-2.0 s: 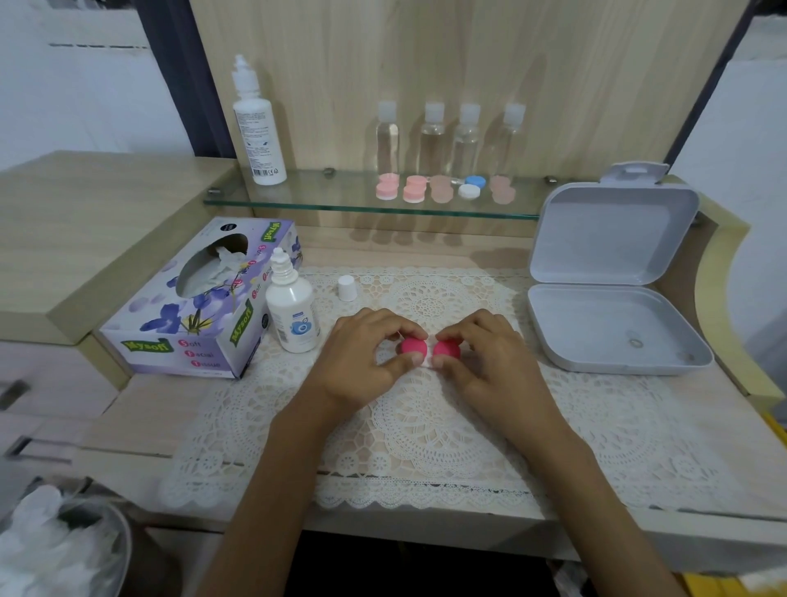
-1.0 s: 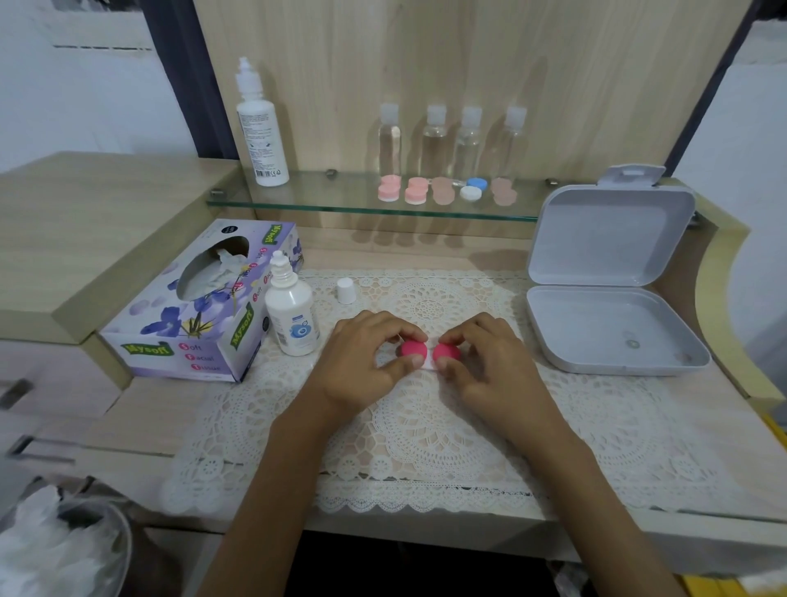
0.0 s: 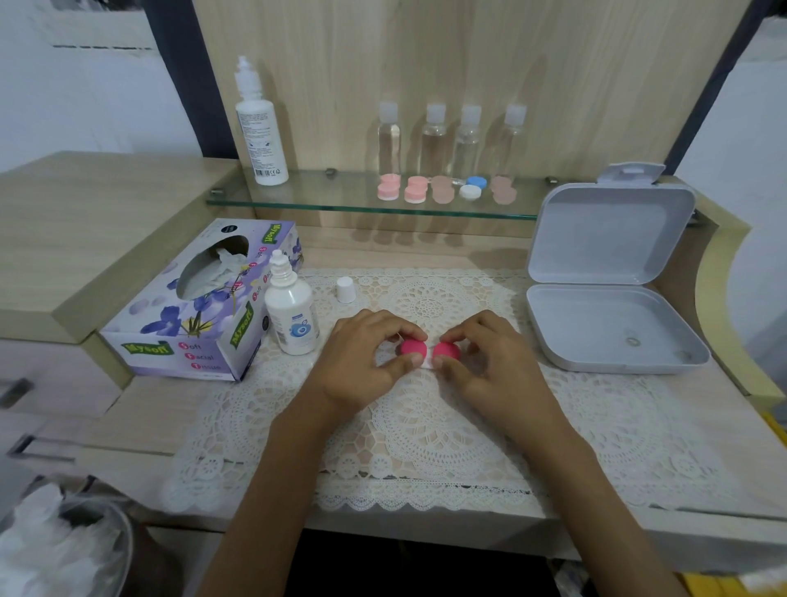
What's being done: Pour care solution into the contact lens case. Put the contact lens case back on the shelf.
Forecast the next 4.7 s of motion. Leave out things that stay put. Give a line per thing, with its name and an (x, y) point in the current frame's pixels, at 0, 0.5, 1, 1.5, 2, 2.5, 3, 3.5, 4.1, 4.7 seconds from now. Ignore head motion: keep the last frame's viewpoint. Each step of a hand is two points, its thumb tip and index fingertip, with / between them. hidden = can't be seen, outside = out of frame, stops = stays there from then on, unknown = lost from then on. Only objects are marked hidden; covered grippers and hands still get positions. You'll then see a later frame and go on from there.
hot pink contact lens case: (429, 353) (429, 353) (429, 353) (434, 348) (513, 197) (522, 167) (522, 182) stops
small white bottle cap: (346, 289) (346, 289) (346, 289) (346, 289) (346, 289) (346, 289) (346, 289) (346, 289) (346, 289) (370, 290)
left hand: (425, 353)/(429, 335) (427, 352)/(430, 324) (427, 353)/(428, 324) (421, 347)/(415, 302) (416, 344)/(413, 305) (417, 343)/(413, 305) (417, 343)/(415, 306) (417, 343)/(415, 307) (406, 334)/(421, 326) (380, 300)/(395, 298)
right hand: (432, 357)/(438, 343) (435, 361)/(433, 341) (431, 361)/(434, 340) (436, 357)/(438, 338) (494, 205)/(512, 205) (530, 171)/(557, 162) (522, 195)/(554, 165) (534, 162)/(561, 145) (383, 274)/(368, 249) (380, 301)/(363, 290)

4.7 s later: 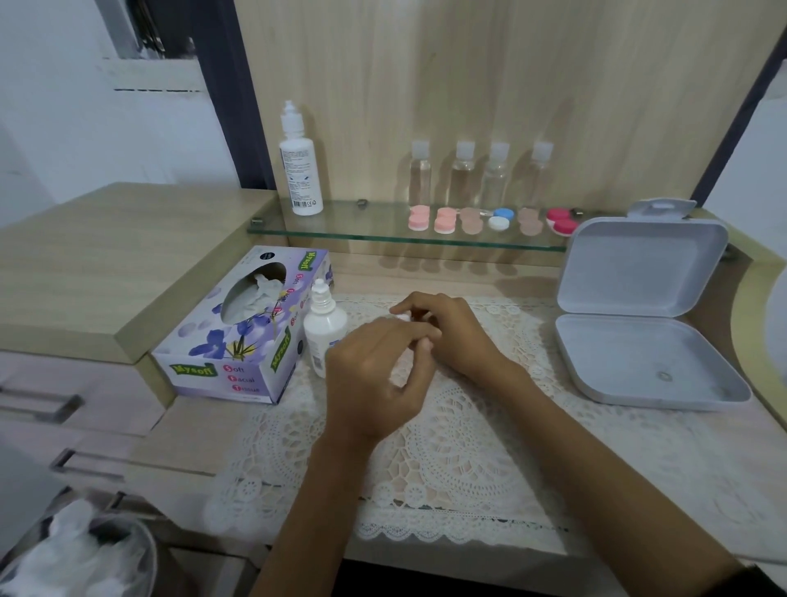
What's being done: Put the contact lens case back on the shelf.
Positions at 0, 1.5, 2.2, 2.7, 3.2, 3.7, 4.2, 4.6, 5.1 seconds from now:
white solution bottle with blue label: (323, 330) (403, 329) (402, 329) (402, 330) (401, 332) (402, 332) (401, 336) (399, 337) (393, 328)
small white bottle cap: (401, 316) (427, 265) (402, 280) (402, 281) (403, 281) (404, 281) (403, 283) (403, 284) (393, 283)
left hand: (417, 329)/(431, 327) (432, 354)/(406, 307) (430, 355)/(406, 306) (431, 355)/(406, 306) (432, 354)/(407, 309) (430, 355)/(408, 306) (430, 354)/(407, 304) (430, 354)/(408, 305) (423, 347)/(393, 307)
right hand: (410, 328)/(393, 316) (433, 277)/(429, 250) (396, 299)/(397, 268) (407, 290)/(396, 275) (399, 295)/(399, 276) (397, 298)/(400, 285) (389, 303)/(399, 288) (386, 306)/(400, 288) (419, 322)/(430, 296)

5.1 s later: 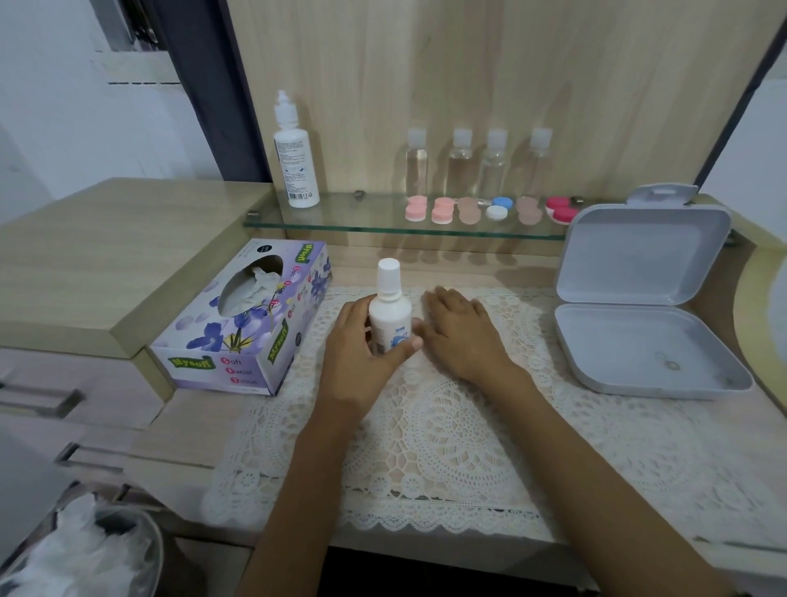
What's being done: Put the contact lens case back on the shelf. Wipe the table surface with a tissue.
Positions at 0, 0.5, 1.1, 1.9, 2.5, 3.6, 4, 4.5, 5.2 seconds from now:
white solution bottle with blue label: (390, 320) (375, 305) (347, 174) (356, 172) stops
small white bottle cap: (389, 275) (373, 262) (338, 121) (350, 123) stops
white tissue: (258, 287) (258, 287) (258, 287) (258, 287) (266, 284) (256, 268) (260, 236) (413, 328) (424, 356)
left hand: (421, 339)/(390, 299) (403, 322)/(365, 278) (373, 189)/(336, 163) (373, 182)/(325, 156) (263, 279)/(265, 275) (246, 236)/(247, 233) (232, 200)/(237, 193) (404, 298)/(407, 282) (398, 337)/(404, 326)
right hand: (417, 314)/(429, 288) (414, 317)/(428, 288) (414, 315)/(429, 285) (415, 315)/(429, 285) (414, 315)/(427, 285) (414, 315)/(425, 286) (413, 318)/(421, 292) (440, 269)/(425, 254) (434, 317)/(434, 304)

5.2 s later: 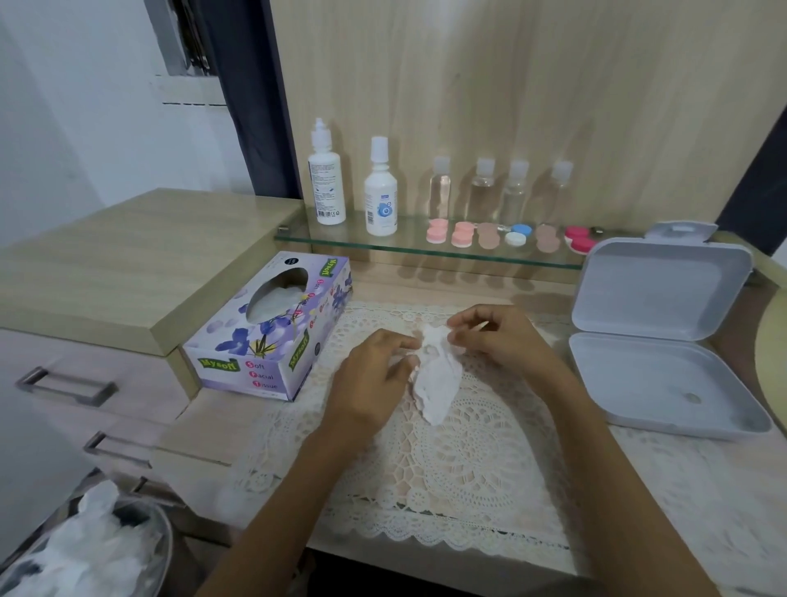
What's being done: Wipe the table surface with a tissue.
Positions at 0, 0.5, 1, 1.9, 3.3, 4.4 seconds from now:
white tissue: (437, 374) (397, 384) (476, 374) (466, 382) (394, 397) (490, 436)
left hand: (412, 353)/(419, 343) (381, 391)/(358, 373) (371, 402)/(359, 342) (374, 381)/(352, 364) (367, 372)/(354, 357) (364, 381)/(351, 354)
right hand: (448, 337)/(449, 324) (392, 388)/(408, 342) (470, 352)/(494, 320) (460, 361)/(473, 324) (385, 377)/(392, 334) (497, 431)/(517, 371)

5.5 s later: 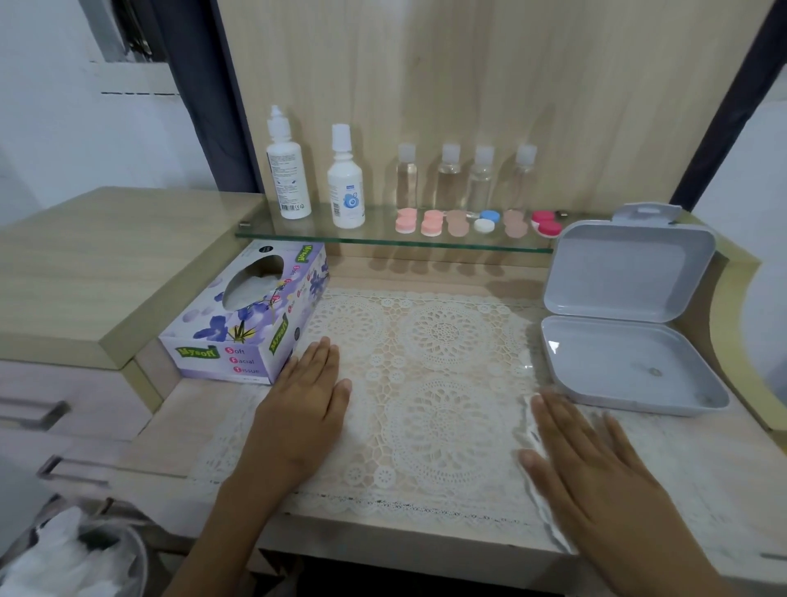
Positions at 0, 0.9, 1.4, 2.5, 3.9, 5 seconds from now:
white tissue: (536, 462) (628, 496) (609, 491) (491, 413) (439, 352) (287, 461)
left hand: (348, 373)/(332, 351) (349, 379)/(331, 346) (349, 383)/(333, 340) (349, 383)/(335, 341) (337, 385)/(343, 362) (253, 478)/(263, 433)
right hand: (526, 446)/(534, 413) (615, 482)/(621, 445) (598, 462)/(599, 427) (488, 392)/(509, 341) (433, 340)/(450, 306) (278, 452)/(300, 414)

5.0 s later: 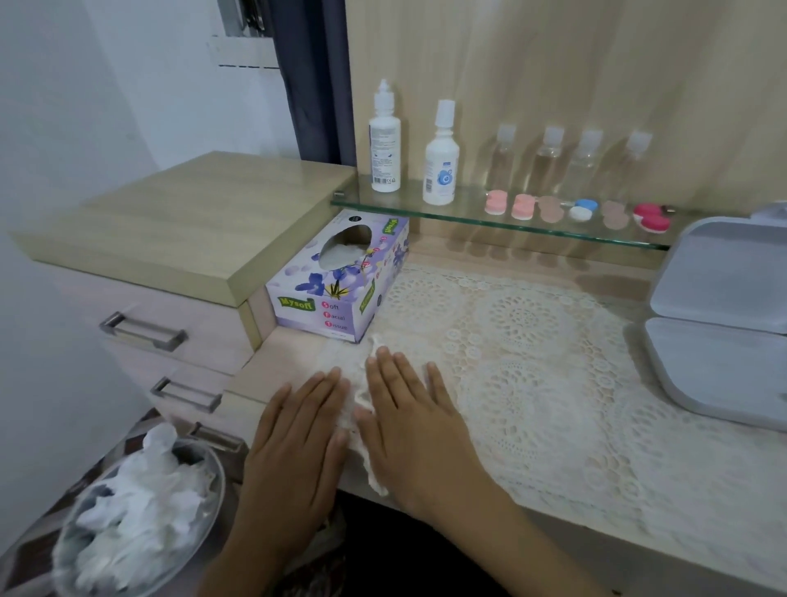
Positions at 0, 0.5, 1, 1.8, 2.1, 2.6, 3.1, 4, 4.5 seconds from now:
white tissue: (365, 412) (389, 395) (464, 430) (430, 442) (585, 485) (498, 467) (405, 354) (529, 382) (533, 388)
right hand: (362, 402)/(377, 374) (387, 390)/(399, 331) (467, 426)/(467, 364) (429, 436)/(445, 380) (596, 478)/(600, 405) (510, 438)/(533, 382) (402, 348)/(420, 312) (528, 366)/(540, 347) (523, 374)/(534, 387)

